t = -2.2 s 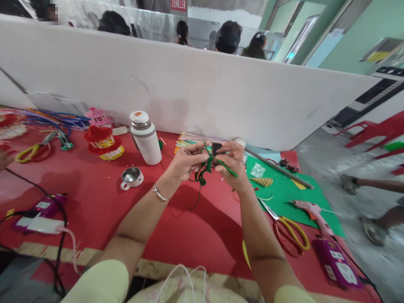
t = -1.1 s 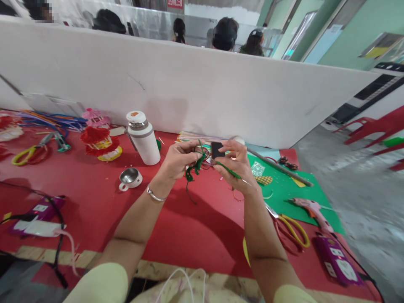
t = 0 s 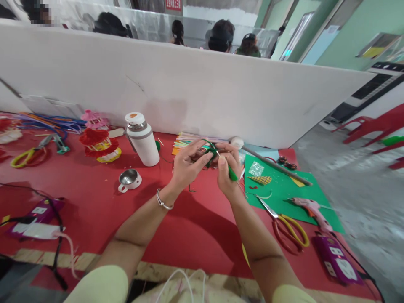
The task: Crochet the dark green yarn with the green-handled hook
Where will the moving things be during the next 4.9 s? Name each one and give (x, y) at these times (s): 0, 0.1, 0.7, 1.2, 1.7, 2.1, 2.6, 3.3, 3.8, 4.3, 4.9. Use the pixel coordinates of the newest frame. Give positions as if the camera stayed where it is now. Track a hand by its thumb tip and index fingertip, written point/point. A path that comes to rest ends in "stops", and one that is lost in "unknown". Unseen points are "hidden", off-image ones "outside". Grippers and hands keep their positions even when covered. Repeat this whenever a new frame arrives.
green-handled crochet hook: (230, 171) (233, 172) (229, 173) (229, 171) (218, 175) (222, 175) (223, 173) (231, 173) (229, 170) stops
dark green yarn crochet piece: (210, 155) (213, 153) (204, 168) (199, 172) (201, 165) (199, 172) (192, 170) (189, 171) (200, 164) (206, 163) (201, 165)
left hand: (212, 154)/(209, 144) (212, 154)/(212, 149) (210, 153)/(205, 135) (211, 157)/(204, 133) (210, 156)/(204, 137) (208, 157)/(209, 141) (201, 156)/(202, 139) (199, 160)/(202, 140) (204, 154)/(200, 135) (208, 154)/(200, 134) (204, 154)/(193, 128)
right hand: (221, 159)/(213, 164) (225, 159)/(216, 163) (219, 160)/(211, 167) (215, 159)/(210, 165) (206, 169)/(208, 161) (206, 172)/(210, 162) (209, 169)/(209, 161) (212, 170)/(207, 165) (216, 160)/(208, 163) (217, 157)/(207, 161) (216, 156)/(207, 164)

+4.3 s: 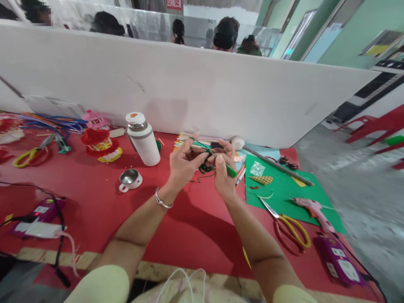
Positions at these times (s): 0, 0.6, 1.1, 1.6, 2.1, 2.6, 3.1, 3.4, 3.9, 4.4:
green-handled crochet hook: (229, 169) (229, 171) (230, 168) (230, 165) (230, 163) (219, 163) (225, 166) (224, 168) (229, 173) (228, 163)
dark green yarn crochet piece: (206, 163) (202, 165) (206, 171) (206, 168) (205, 169) (200, 164) (198, 170) (194, 173) (187, 174) (202, 166)
left hand: (208, 154)/(200, 134) (205, 153)/(194, 128) (206, 158)/(209, 140) (210, 156)/(205, 137) (210, 157)/(203, 134) (207, 150)/(197, 133) (201, 155)/(204, 140) (199, 158)/(204, 142) (193, 162)/(204, 148) (210, 161)/(210, 146)

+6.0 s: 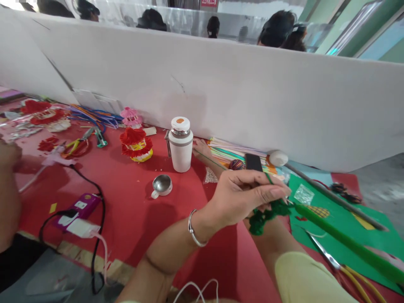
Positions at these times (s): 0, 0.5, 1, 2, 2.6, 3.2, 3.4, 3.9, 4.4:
green-handled crochet hook: (350, 244) (329, 232) (331, 246) (323, 226) (294, 215) (274, 174) (274, 170) (277, 174) (288, 186)
dark green yarn crochet piece: (266, 215) (257, 212) (264, 233) (258, 213) (247, 219) (245, 185) (246, 182) (247, 183) (255, 188)
left hand: (305, 196)/(284, 198) (280, 178)/(268, 187) (292, 196)/(270, 198) (286, 178)/(264, 189) (264, 174)/(246, 177) (257, 161)/(246, 164) (256, 156)/(244, 160) (257, 159)/(247, 163) (263, 169)/(257, 173)

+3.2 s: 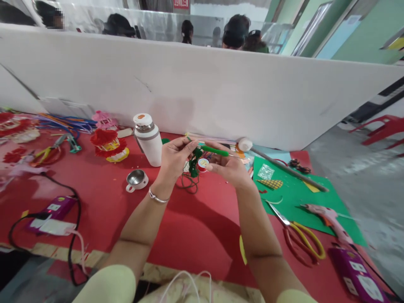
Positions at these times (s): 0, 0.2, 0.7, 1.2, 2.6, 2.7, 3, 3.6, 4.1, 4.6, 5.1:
green-handled crochet hook: (215, 151) (212, 148) (215, 150) (226, 159) (225, 158) stops
dark green yarn crochet piece: (194, 163) (193, 160) (194, 161) (204, 165) (208, 166) (207, 167) (210, 168) (208, 168) (208, 169) (213, 167) (213, 167)
left hand: (199, 142)/(195, 147) (196, 138)/(191, 143) (197, 140)/(194, 145) (208, 149)/(206, 153) (206, 144)/(205, 152) (209, 149)/(207, 143) (207, 162)/(209, 143) (211, 158)/(211, 146) (209, 154)/(207, 146) (212, 164)/(212, 144) (210, 159)/(212, 145)
right hand: (204, 166)/(202, 148) (200, 162)/(199, 151) (203, 161)/(199, 159) (216, 155)/(211, 149) (226, 149)/(217, 159) (228, 148)/(218, 160) (228, 147)/(220, 157) (220, 153)/(216, 162) (215, 161)/(214, 155) (225, 148)/(222, 157) (226, 150)/(224, 158)

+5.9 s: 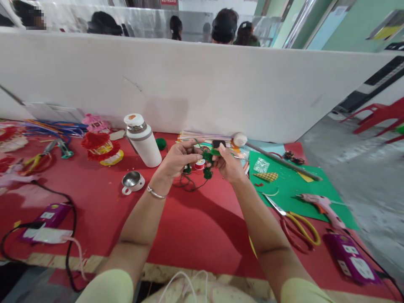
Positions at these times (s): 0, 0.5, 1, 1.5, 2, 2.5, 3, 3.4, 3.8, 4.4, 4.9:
green-handled crochet hook: (218, 153) (220, 156) (220, 158) (225, 156) (216, 164) (225, 156) (229, 160) (215, 170) (219, 168) (222, 160) (223, 162)
dark green yarn crochet piece: (206, 163) (207, 165) (207, 166) (200, 160) (201, 155) (208, 169) (207, 165) (198, 157) (199, 159) (204, 156) (203, 161)
left hand: (203, 158)/(205, 142) (203, 159)/(205, 143) (202, 161)/(206, 146) (206, 154)/(204, 139) (205, 152)/(202, 136) (203, 164)/(206, 160) (199, 160)/(198, 162) (203, 153)/(202, 146) (198, 161)/(199, 157) (205, 150)/(204, 147) (204, 151)/(197, 129)
right hand: (221, 145)/(215, 157) (217, 150)/(215, 159) (216, 154)/(215, 162) (222, 144)/(212, 153) (209, 156)/(209, 155) (215, 151)/(212, 159) (219, 151)/(213, 163) (206, 164)/(203, 160) (209, 165)/(204, 167) (215, 150)/(206, 154) (217, 151)/(208, 159)

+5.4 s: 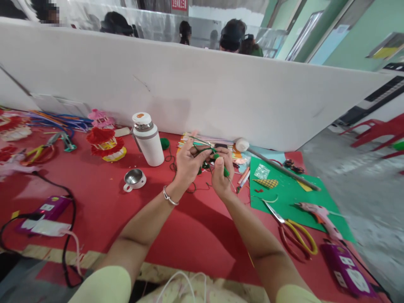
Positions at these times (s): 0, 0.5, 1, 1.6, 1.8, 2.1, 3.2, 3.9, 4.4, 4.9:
green-handled crochet hook: (223, 167) (224, 165) (227, 168) (229, 169) (234, 168) (226, 164) (231, 168) (232, 166) (227, 165) (209, 167)
dark green yarn crochet piece: (208, 159) (199, 162) (199, 170) (192, 167) (193, 167) (202, 158) (196, 170) (194, 171) (206, 177) (190, 171)
left hand: (213, 151)/(200, 130) (208, 150)/(203, 131) (205, 156)/(203, 136) (201, 157)/(203, 139) (202, 159)/(207, 141) (209, 155)/(206, 135) (205, 158)/(210, 142) (204, 159)/(211, 147) (210, 158)/(209, 157) (198, 157)/(197, 156)
right hand: (220, 158)/(210, 159) (225, 163)/(209, 159) (218, 172)/(212, 160) (218, 169)/(213, 162) (223, 166)/(215, 165) (220, 154)/(209, 157) (224, 165)/(215, 162) (224, 163)/(214, 166) (218, 160)/(213, 165) (193, 180)/(188, 179)

